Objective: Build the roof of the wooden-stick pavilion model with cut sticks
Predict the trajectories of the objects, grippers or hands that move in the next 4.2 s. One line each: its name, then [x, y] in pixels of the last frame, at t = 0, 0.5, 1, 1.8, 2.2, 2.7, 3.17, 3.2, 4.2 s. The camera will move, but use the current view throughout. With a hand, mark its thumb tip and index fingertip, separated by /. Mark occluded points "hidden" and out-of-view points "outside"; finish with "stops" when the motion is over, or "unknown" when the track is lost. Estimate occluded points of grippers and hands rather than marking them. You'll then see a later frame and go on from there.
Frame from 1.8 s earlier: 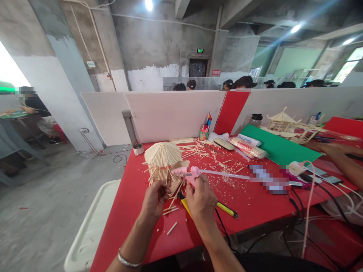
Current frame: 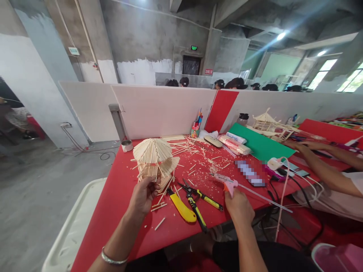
small thin wooden stick: hidden hidden hidden [177, 175] [165, 176] [162, 173] [162, 173] [162, 173] [164, 175]
right hand: [229, 191]/[232, 192] [201, 172]/[200, 171] [189, 169]/[189, 164] [177, 175]/[178, 183] [166, 176]/[166, 179] [164, 176]/[167, 180] [165, 176]/[167, 179] [165, 176]/[167, 179] [169, 178]/[167, 177]

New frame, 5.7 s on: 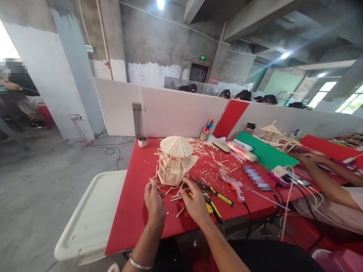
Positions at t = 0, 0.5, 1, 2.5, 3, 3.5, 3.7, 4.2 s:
short wooden stick: [151, 181] hidden hidden [178, 184] [178, 183] [166, 179] [174, 188] hidden
left hand: [157, 178]/[157, 180] [170, 177]/[170, 180] [177, 178]/[176, 181] [185, 187]/[179, 191] [185, 189]/[177, 191] [172, 186]/[167, 189] [178, 191]/[174, 199] [190, 185]/[185, 183]

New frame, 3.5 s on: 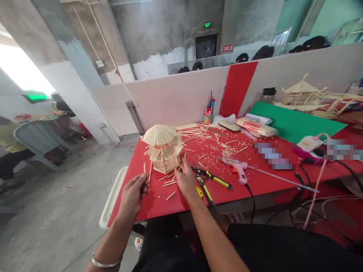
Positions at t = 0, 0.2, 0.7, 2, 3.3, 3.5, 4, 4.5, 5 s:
short wooden stick: [145, 168] [156, 175] hidden hidden hidden hidden hidden hidden hidden
long wooden stick: hidden hidden hidden hidden hidden hidden [201, 124] [143, 174] [145, 190]
left hand: [149, 174]/[149, 177] [158, 178]/[158, 185] [179, 171]/[177, 170] unknown
right hand: [176, 168]/[180, 155] [191, 169]/[190, 163] [199, 163]/[196, 161] [200, 128]/[202, 125] [193, 135]/[194, 134] [194, 136]/[195, 134] [201, 140]/[199, 143] [167, 182]/[167, 188] [162, 164]/[162, 168]

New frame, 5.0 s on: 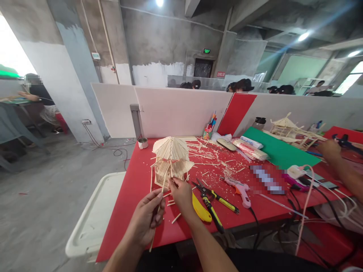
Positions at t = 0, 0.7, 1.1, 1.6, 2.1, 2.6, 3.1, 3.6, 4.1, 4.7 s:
yellow and black cutting pliers: [210, 198] [210, 198] [210, 198] [210, 198] [210, 198] [210, 198] [210, 198] [210, 198] [210, 198] [229, 197]
long wooden stick: [158, 212] [168, 207] [170, 206] [170, 206] [170, 206] [170, 205] [169, 211] [177, 218] [182, 216] [184, 215]
left hand: [164, 193]/[163, 193] [168, 185]/[174, 185] [170, 184]/[175, 183] [171, 184]/[172, 182] [171, 181]/[171, 182] [170, 181]/[170, 183] [170, 184]/[171, 189] [184, 196]/[183, 196] [191, 194]/[187, 195] [192, 192]/[190, 192]
right hand: [170, 179]/[168, 183] [171, 186]/[167, 188] [183, 180]/[178, 177] [177, 180]/[171, 168] [177, 181]/[171, 168] [179, 185]/[171, 172] [180, 191]/[171, 177] [212, 205]/[219, 191] [210, 216]/[219, 193] [236, 209]/[221, 206]

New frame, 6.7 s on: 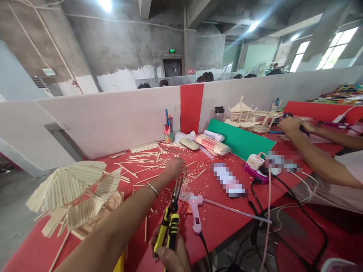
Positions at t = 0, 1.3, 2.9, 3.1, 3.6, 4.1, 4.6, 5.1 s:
yellow and black cutting pliers: hidden outside hidden outside [143, 251] [141, 251] [141, 248] outside
short wooden stick segment: hidden outside outside [32, 271] [50, 246] [50, 249] [50, 242] [55, 241]
left hand: [186, 167]/[185, 163] outside outside outside [50, 260]/[42, 269] [47, 261]/[51, 256] [47, 257]/[46, 258] [53, 254]/[47, 257]

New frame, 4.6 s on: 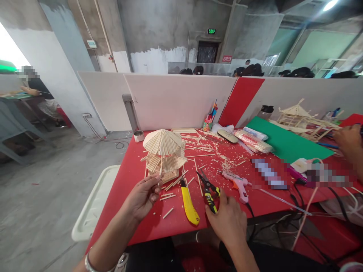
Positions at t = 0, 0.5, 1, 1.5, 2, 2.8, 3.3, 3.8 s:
yellow and black cutting pliers: [209, 192] [202, 195] stops
short wooden stick segment: [161, 168] [160, 170] [160, 169] [159, 170] [163, 180] [167, 184] [160, 170] [160, 169]
left hand: [162, 176]/[159, 177] [160, 177]/[158, 177] [162, 178]/[160, 177] [162, 178]/[159, 178] [166, 185]/[164, 188] [169, 190]/[170, 196] [161, 177]/[161, 179] [161, 176]/[160, 179]
right hand: [212, 204]/[222, 190] [193, 190]/[187, 178] [169, 182]/[159, 167] [168, 175]/[162, 164] [164, 175]/[162, 179] [168, 183]/[164, 185] [171, 182]/[161, 169] [170, 180]/[160, 164]

